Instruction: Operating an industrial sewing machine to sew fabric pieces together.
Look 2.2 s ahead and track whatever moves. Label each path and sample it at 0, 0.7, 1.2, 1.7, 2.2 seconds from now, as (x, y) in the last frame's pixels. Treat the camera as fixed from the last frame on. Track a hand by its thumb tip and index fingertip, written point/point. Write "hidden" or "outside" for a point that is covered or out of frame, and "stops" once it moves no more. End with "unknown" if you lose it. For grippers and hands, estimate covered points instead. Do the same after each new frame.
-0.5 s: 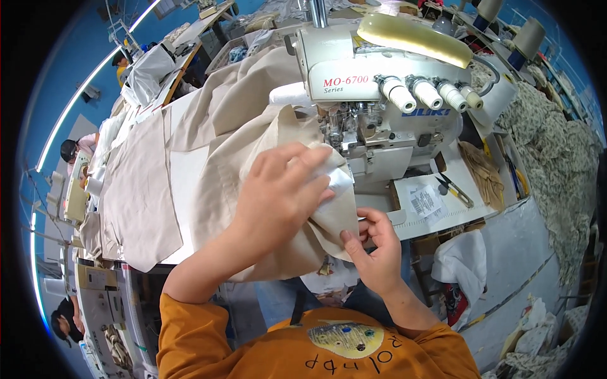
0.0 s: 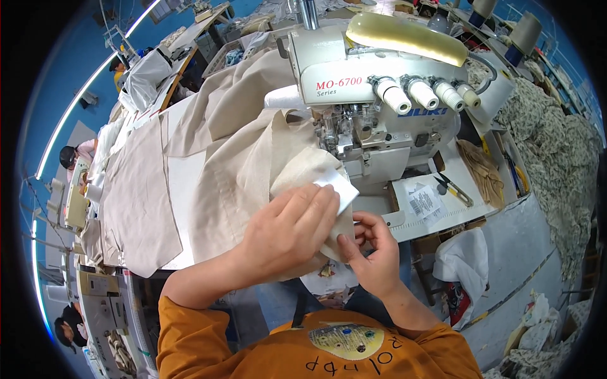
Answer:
left hand: (313, 225)/(326, 195) (316, 215)/(328, 196) (316, 208)/(332, 195) stops
right hand: (340, 237)/(349, 216) (340, 244)/(347, 222) (342, 245)/(348, 222) (342, 245)/(349, 222) (361, 206)/(362, 192)

